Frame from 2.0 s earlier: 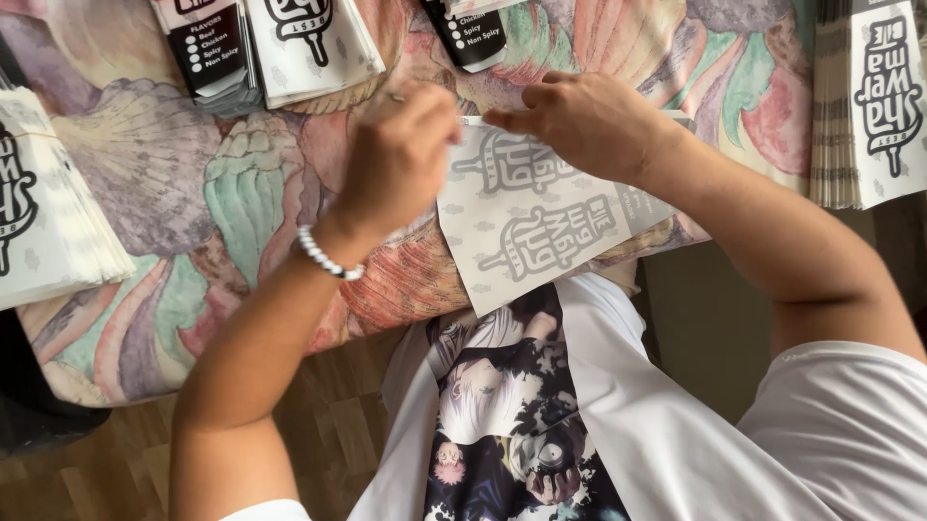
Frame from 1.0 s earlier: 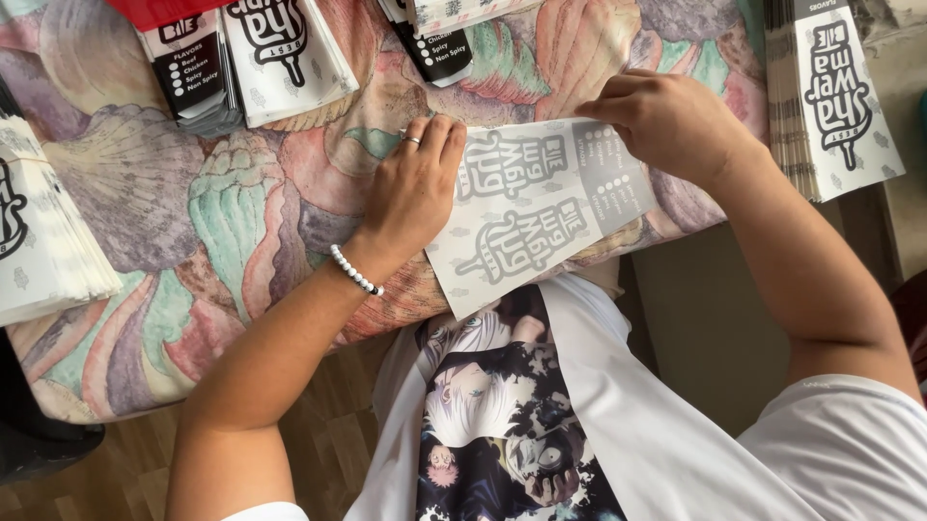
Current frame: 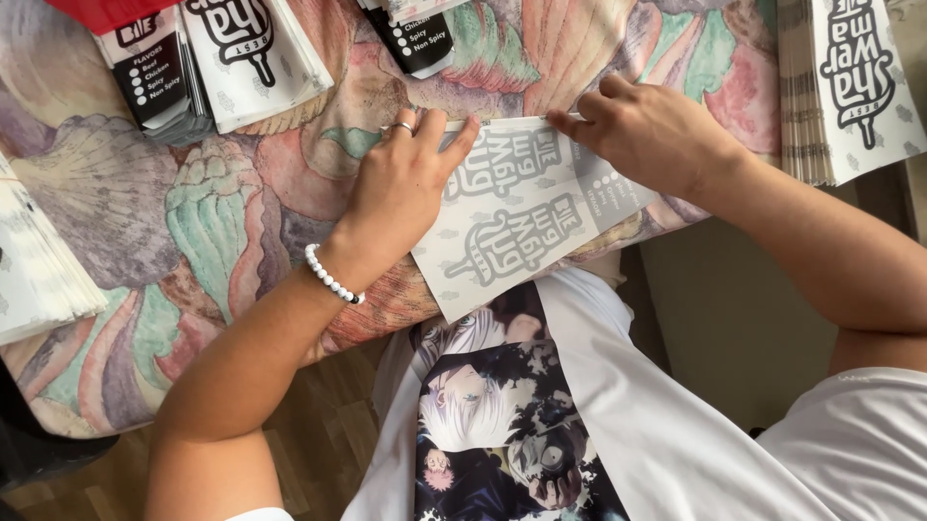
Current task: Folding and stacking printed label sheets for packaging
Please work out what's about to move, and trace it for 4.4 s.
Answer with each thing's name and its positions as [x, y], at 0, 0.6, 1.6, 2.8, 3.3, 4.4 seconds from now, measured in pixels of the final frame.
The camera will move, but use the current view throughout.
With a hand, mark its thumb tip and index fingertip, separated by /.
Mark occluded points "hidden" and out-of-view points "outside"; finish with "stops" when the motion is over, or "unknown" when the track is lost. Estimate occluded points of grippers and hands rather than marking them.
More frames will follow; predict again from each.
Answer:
left hand: [408, 161]/[473, 125] [428, 159]/[492, 119] [428, 156]/[452, 128] [417, 155]/[451, 131] [414, 152]/[452, 130] [512, 174]/[504, 108]
right hand: [604, 129]/[549, 109] [595, 133]/[573, 115] [610, 131]/[607, 132] [501, 156]/[489, 148] [598, 129]/[587, 132] [652, 125]/[632, 99]

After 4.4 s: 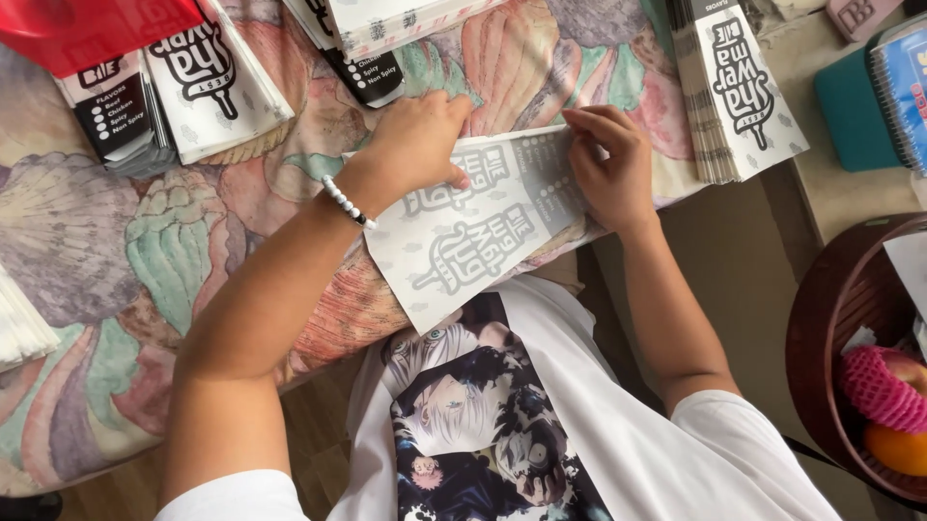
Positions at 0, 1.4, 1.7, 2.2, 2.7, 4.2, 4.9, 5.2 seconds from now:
printed shawarma wrapper sheet: [466, 217] [511, 51] [531, 112] [517, 140] [519, 120] [527, 156] stops
left hand: [466, 191]/[453, 131] [449, 90]/[457, 66] [428, 215]/[413, 93] [408, 132]/[401, 125] [400, 126]/[409, 109] [420, 204]/[427, 203] [424, 206]/[439, 205] [425, 203]/[440, 204]
right hand: [582, 137]/[562, 116] [578, 91]/[560, 73] [629, 74]/[632, 73] [531, 69]/[559, 81] [484, 220]/[471, 199] [468, 204]/[467, 195] [491, 199]/[491, 198] [504, 194]/[502, 194]

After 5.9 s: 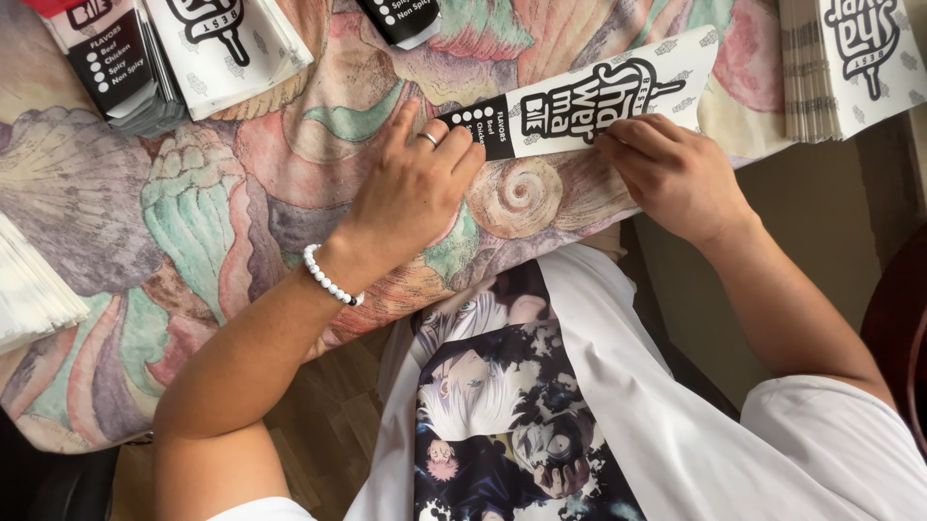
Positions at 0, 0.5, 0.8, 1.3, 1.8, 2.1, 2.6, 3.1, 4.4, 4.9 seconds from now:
left hand: [458, 159]/[478, 155] [436, 163]/[490, 134] [424, 165]/[506, 150] [436, 167]/[506, 148] [438, 170]/[509, 157] [510, 165]/[499, 104] [464, 162]/[488, 169] [490, 164]/[507, 149] [476, 171]/[503, 155] [478, 168]/[517, 153]
right hand: [611, 147]/[608, 149] [642, 139]/[620, 135] [656, 138]/[632, 132] [663, 135]/[638, 132] [650, 134]/[645, 132] [649, 135]/[647, 133] [706, 137]/[673, 132] [570, 122]/[555, 105] [688, 23]/[671, 55] [653, 93]/[686, 55]

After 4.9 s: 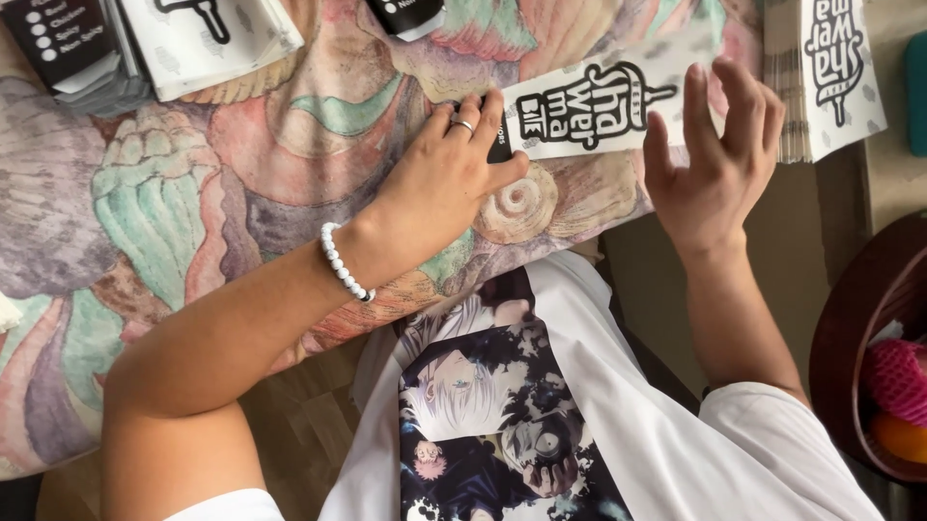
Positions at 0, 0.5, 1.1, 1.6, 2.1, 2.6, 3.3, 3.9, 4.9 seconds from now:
printed shawarma wrapper sheet: [579, 107] [577, 110] [581, 105] [577, 107] [574, 107] [581, 104] [649, 122] [650, 135] [864, 46]
left hand: [475, 168]/[514, 155] [494, 155]/[507, 170] [508, 184]/[528, 130] [496, 154]/[527, 137] [474, 187]/[501, 160] [482, 174]/[497, 161] [520, 113]/[515, 113] [506, 127]/[500, 129] outside
right hand: [656, 106]/[689, 71] [664, 147]/[630, 144] [557, 116]/[541, 79] [676, 49]/[643, 42] [676, 56]/[651, 35] [635, 156]/[604, 157] [622, 148]/[646, 106] [800, 89]/[784, 102] outside

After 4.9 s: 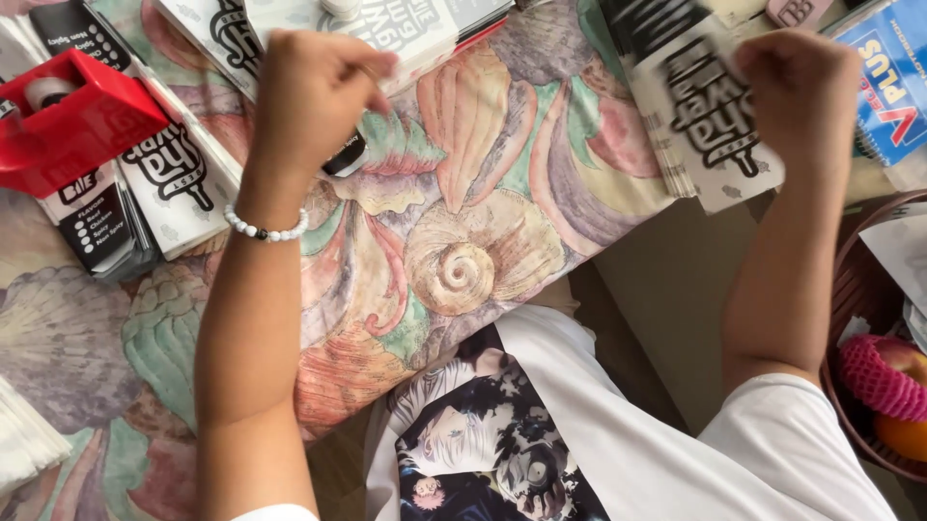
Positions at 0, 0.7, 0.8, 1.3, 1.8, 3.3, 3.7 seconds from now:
printed shawarma wrapper sheet: [698, 98] [674, 84] stops
printed shawarma wrapper sheet: [406, 22] [391, 37] [364, 39] [381, 10] [378, 0] [375, 15] [371, 17]
left hand: [386, 57]/[399, 78] [335, 75]/[335, 78] [331, 70]/[328, 69] [312, 58]/[268, 15] [303, 61]/[262, 43] [303, 54]/[281, 53] [302, 49]/[288, 46]
right hand: [756, 56]/[738, 52] [512, 49]/[505, 25] [409, 57]/[399, 31] [342, 67]/[348, 61] [345, 71]/[356, 59] [343, 53]/[354, 49] [340, 65]/[346, 49]

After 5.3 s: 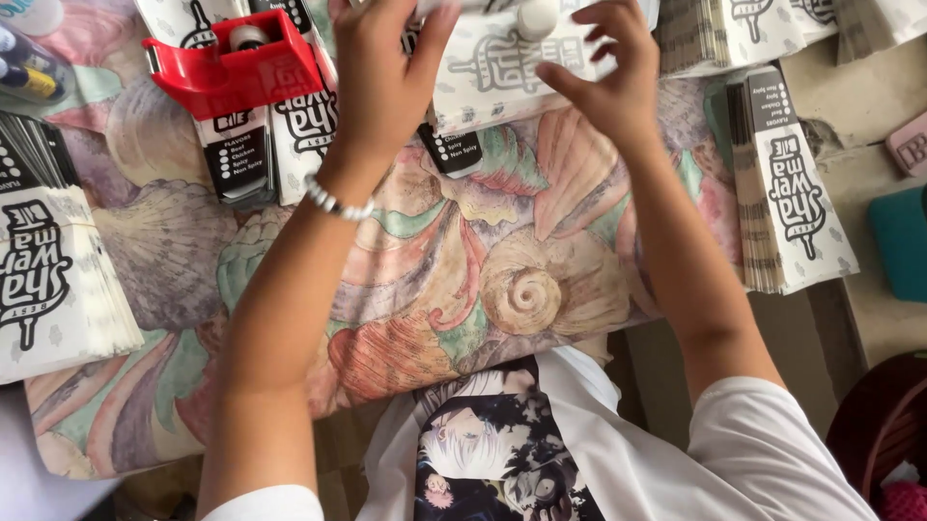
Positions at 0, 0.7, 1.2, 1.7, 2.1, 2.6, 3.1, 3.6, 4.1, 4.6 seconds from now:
printed shawarma wrapper sheet: hidden [514, 132] [513, 135] [508, 141] [504, 138] [502, 137] [546, 239] [506, 274] stops
right hand: [539, 73]/[569, 36] [612, 131]/[612, 121] [606, 146]/[613, 96] [594, 158]/[595, 125] [624, 127]/[645, 85] [539, 94]/[545, 98] [538, 151]/[535, 154] [490, 196]/[490, 200] [501, 202]/[489, 201] [496, 217]/[469, 205]

